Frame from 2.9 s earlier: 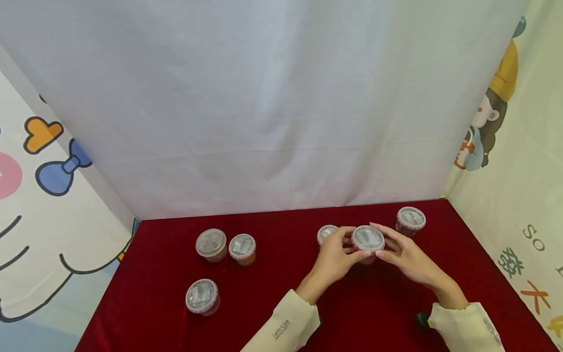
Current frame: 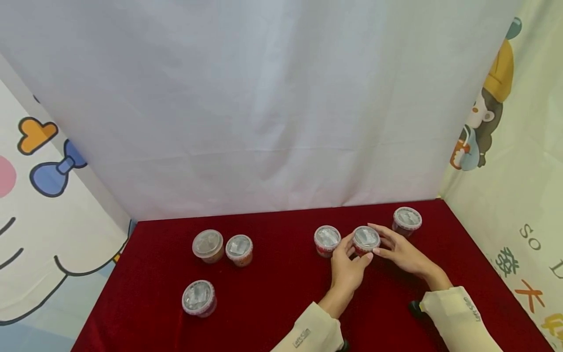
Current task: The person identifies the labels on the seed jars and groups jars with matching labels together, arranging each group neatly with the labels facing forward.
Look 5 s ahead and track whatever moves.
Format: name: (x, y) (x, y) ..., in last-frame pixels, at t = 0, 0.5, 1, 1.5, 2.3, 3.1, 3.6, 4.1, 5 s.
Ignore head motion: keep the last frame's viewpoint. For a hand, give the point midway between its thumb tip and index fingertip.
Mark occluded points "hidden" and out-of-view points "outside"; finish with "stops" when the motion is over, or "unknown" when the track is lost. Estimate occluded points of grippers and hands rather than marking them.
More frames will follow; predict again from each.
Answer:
purple-labeled seed jar with clear lid: (406, 221) (406, 221) (406, 221) (406, 221) (406, 221) (406, 221) (406, 221) (406, 221) (423, 228)
left hand: (356, 238) (359, 232) (369, 230) (376, 229) (385, 229) (394, 226) (398, 222) (398, 220) (403, 225)
right hand: (361, 233) (370, 229) (385, 224) (398, 218) (413, 216) (409, 219) (405, 219) (401, 216) (416, 221)

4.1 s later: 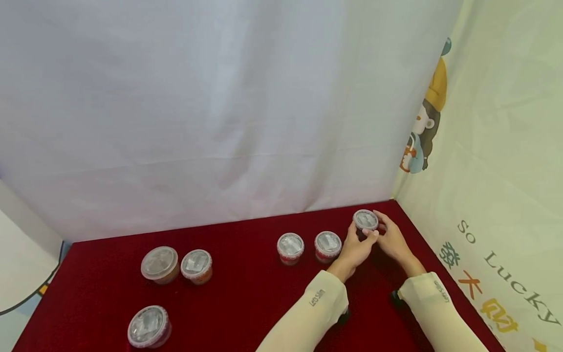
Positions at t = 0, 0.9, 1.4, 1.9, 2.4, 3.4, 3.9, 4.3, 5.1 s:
purple-labeled seed jar with clear lid: (365, 223) (381, 229) (368, 236) (351, 243) (332, 248) (295, 253) (287, 260) (281, 261) (272, 266)
left hand: (359, 222) (362, 227) (352, 230) (337, 234) (319, 239) (285, 242) (277, 247) (272, 249) (264, 252)
right hand: (361, 218) (375, 222) (362, 228) (346, 233) (329, 239) (293, 240) (286, 244) (280, 245) (272, 249)

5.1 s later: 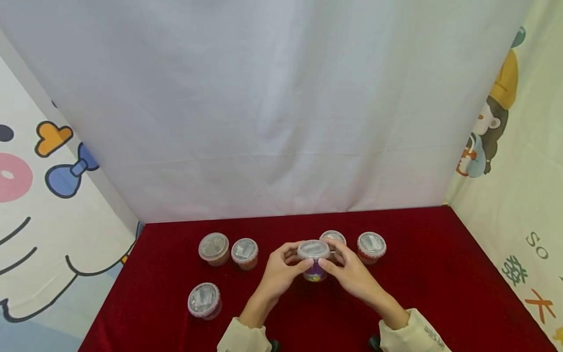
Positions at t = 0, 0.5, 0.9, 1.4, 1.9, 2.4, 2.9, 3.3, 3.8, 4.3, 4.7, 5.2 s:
purple-labeled seed jar with clear lid: (314, 259) (313, 264) (308, 264) (307, 266) (305, 267) (302, 268) (298, 270) (298, 272) (296, 273) (290, 277) (278, 283) (263, 287)
left hand: (306, 246) (303, 249) (300, 252) (297, 251) (295, 252) (292, 254) (289, 256) (288, 257) (286, 260) (279, 263) (268, 270) (254, 275)
right hand: (314, 244) (311, 247) (308, 248) (307, 249) (304, 249) (301, 252) (298, 253) (297, 255) (297, 256) (290, 260) (279, 266) (265, 273)

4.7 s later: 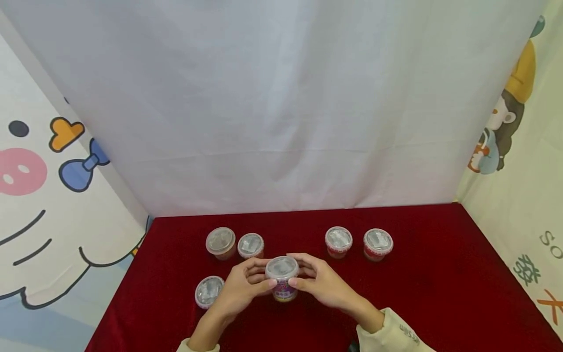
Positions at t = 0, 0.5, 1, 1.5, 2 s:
purple-labeled seed jar with clear lid: (283, 278) (269, 282) (260, 287) (252, 289) (247, 292)
left hand: (273, 265) (260, 270) (251, 277) (245, 281) (239, 284)
right hand: (284, 262) (270, 268) (261, 273) (254, 276) (249, 281)

